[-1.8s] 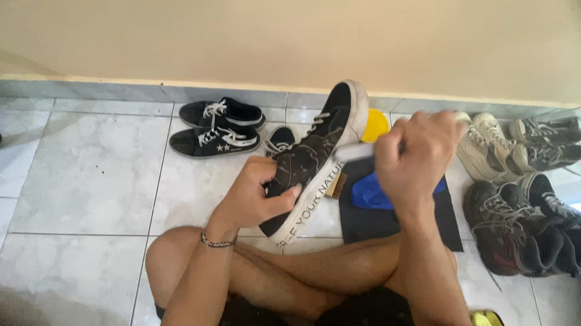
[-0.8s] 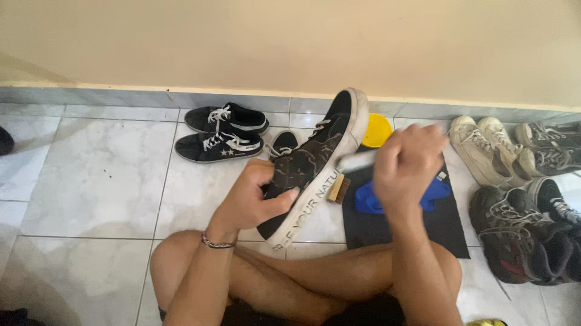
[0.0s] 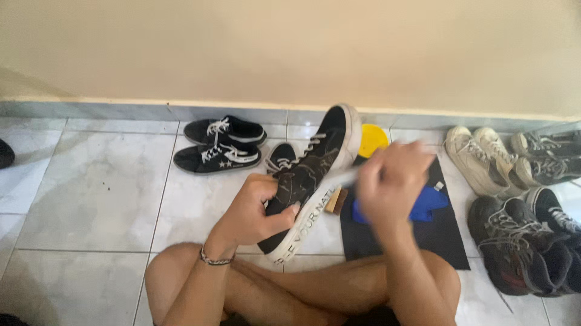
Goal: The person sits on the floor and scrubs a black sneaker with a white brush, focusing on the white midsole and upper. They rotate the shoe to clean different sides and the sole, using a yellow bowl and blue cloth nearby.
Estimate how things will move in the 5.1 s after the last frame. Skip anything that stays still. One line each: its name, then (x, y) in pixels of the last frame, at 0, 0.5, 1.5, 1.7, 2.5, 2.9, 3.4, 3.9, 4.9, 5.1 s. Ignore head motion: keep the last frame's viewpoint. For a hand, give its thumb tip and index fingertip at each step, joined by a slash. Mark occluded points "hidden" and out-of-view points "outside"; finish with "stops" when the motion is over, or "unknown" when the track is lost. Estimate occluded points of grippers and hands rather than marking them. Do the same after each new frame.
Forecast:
black camouflage sneaker: (310, 179) (308, 179) (305, 187) (312, 198) (302, 177) (292, 196) (264, 201) (260, 207) (259, 197) (261, 197)
white brush with dark bristles: (350, 176) (365, 163) (372, 143) (392, 119) (423, 172) (417, 176) (367, 213) (369, 199) (337, 209) (341, 203)
left hand: (298, 210)/(273, 220) (295, 209)/(269, 222) (296, 215)/(268, 224) (294, 230)/(264, 232) (216, 245)/(252, 211) (279, 219)/(290, 186) (287, 213)/(269, 187) (289, 220)/(274, 187) (279, 211)/(270, 184) (282, 212)/(270, 185)
right hand: (378, 160)/(376, 182) (399, 142)/(392, 167) (401, 131)/(393, 156) (413, 126)/(390, 151) (380, 171)/(388, 174) (362, 189)/(378, 182) (379, 194)/(375, 217) (392, 180)/(382, 198) (359, 189)/(357, 206) (367, 183)/(359, 200)

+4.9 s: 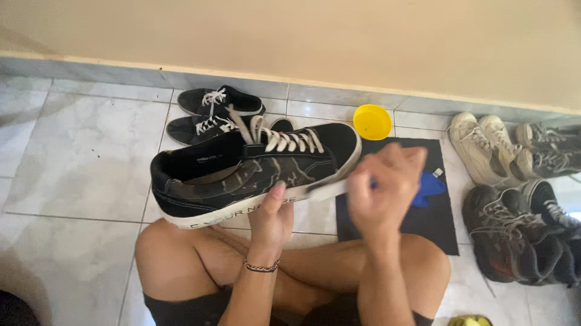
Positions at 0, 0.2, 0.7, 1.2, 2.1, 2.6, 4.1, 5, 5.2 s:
black camouflage sneaker: (256, 172) (259, 171) (247, 168) (247, 159) (248, 156) (241, 154) (249, 154) (258, 150) (257, 153)
white brush with dark bristles: (338, 188) (343, 183) (367, 164) (326, 177) (323, 173) (356, 161) (336, 170) (342, 172) (320, 178)
left hand: (276, 188)/(268, 158) (279, 189)/(269, 160) (271, 181)/(260, 154) (273, 173)/(260, 149) (270, 171)/(258, 147) (267, 167)/(253, 143) (273, 167)/(255, 145) (271, 159)/(267, 143) (281, 156)/(271, 145)
right hand: (363, 169)/(358, 187) (372, 164)/(361, 181) (393, 152)/(386, 171) (349, 159)/(344, 177) (343, 155)/(339, 170) (378, 148)/(370, 167) (362, 160)/(350, 177) (375, 161)/(361, 174) (349, 166)/(341, 180)

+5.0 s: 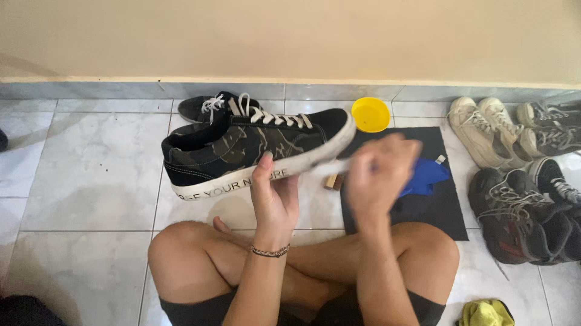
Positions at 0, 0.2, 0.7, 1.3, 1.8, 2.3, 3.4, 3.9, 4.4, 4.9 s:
black camouflage sneaker: (256, 152) (256, 155) (262, 159) (265, 159) (266, 154) (264, 152) (266, 149) (263, 150) (269, 151) (266, 155)
white brush with dark bristles: (340, 167) (318, 174) (336, 162) (323, 172) (340, 160) (353, 156) (322, 172) (378, 150) (332, 179) (378, 159)
left hand: (270, 159)/(264, 144) (278, 156)/(269, 146) (279, 151)/(265, 155) (278, 151)/(275, 152) (278, 146)/(277, 146) (271, 146)/(276, 145) (281, 149)/(283, 147) (263, 157)/(272, 150) (252, 161)/(265, 143) (250, 164)/(265, 145)
right hand: (371, 154)/(359, 167) (346, 160)/(339, 174) (367, 151)/(357, 173) (354, 159)/(344, 179) (371, 150)/(360, 171) (381, 149)/(373, 171) (348, 159)/(347, 183) (409, 143)/(394, 166) (359, 161)/(356, 188) (409, 153)/(396, 173)

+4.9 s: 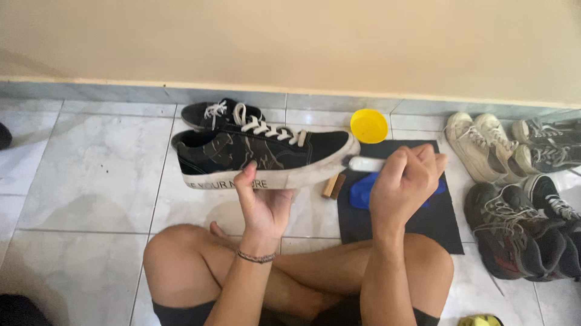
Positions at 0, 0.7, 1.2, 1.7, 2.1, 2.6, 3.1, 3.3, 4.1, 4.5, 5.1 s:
black camouflage sneaker: (265, 158) (263, 153) (254, 154) (257, 156) (250, 156) (256, 156) (258, 153) (257, 156) (262, 154) stops
white brush with dark bristles: (374, 165) (346, 175) (374, 157) (340, 175) (369, 159) (330, 183) (358, 169) (371, 165) (336, 186) (350, 179) (330, 190)
right hand: (404, 160)/(391, 179) (388, 161)/(370, 177) (404, 151)/(393, 173) (377, 161)/(366, 180) (401, 154)/(387, 173) (355, 167)/(351, 188) (397, 158)/(382, 182) (398, 160)/(382, 178) (363, 167)/(360, 191) (378, 163)/(373, 181) (354, 172)/(357, 195)

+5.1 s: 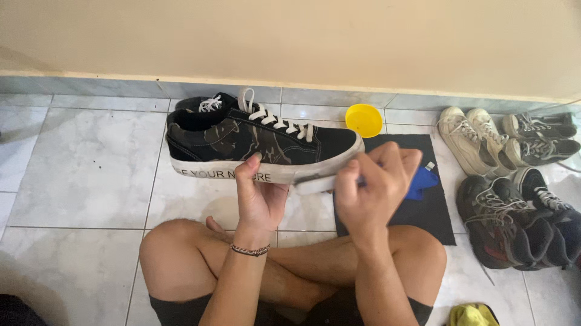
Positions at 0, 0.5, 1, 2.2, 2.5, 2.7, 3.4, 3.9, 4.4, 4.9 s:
black camouflage sneaker: (261, 149) (256, 147) (252, 150) (255, 147) (253, 150) (256, 151) (270, 154) (298, 164) (323, 141) (311, 167)
white brush with dark bristles: (327, 184) (368, 162) (349, 169) (340, 185) (345, 191) (373, 179) (360, 192) (415, 170) (398, 146) (389, 153)
left hand: (255, 163)/(265, 150) (251, 162)/(260, 150) (254, 168)/(260, 154) (249, 167)/(264, 144) (239, 165)/(252, 142) (235, 164)/(250, 140) (245, 162)/(261, 142) (257, 166)/(286, 153) (263, 164)/(284, 191) (326, 184)/(333, 153)
right hand: (351, 165)/(353, 188) (396, 150)/(387, 173) (379, 152)/(372, 173) (365, 165)/(365, 188) (373, 168)/(371, 193) (408, 160)/(394, 180) (395, 170)/(383, 190) (336, 204)/(376, 178) (343, 159)/(375, 156) (344, 189)/(373, 172)

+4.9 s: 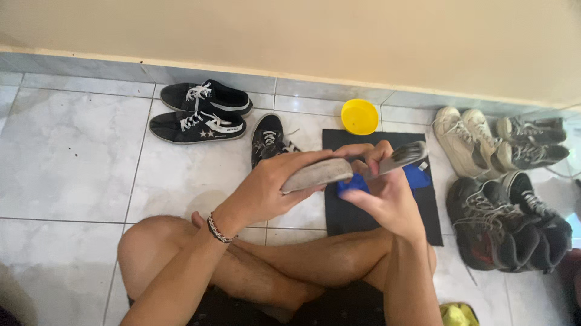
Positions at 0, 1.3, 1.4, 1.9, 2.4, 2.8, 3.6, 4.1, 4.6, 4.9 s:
black camouflage sneaker: (307, 172) (277, 162) (270, 158) (279, 159) (285, 157) (284, 153) (272, 145) (271, 144) (278, 151) (283, 154)
white brush with dark bristles: (392, 161) (351, 184) (377, 170) (372, 177) (356, 190) (386, 174) (380, 169) (360, 174) (349, 191) (341, 195)
left hand: (322, 191)/(332, 157) (298, 188)/(329, 158) (288, 182)/(321, 157) (300, 182)/(332, 162) (308, 179)/(340, 163) (312, 176)/(342, 163) (320, 172)/(342, 161) (318, 173)/(339, 163) (309, 178)/(337, 162) (307, 178)/(337, 161)
right hand: (341, 198)/(373, 179) (381, 172)/(376, 186) (411, 158)/(408, 180) (405, 156)/(395, 177) (389, 165)/(376, 186) (417, 156)/(401, 179) (404, 156)/(398, 178) (378, 157)/(375, 178) (372, 166)/(368, 188) (364, 171)/(360, 189)

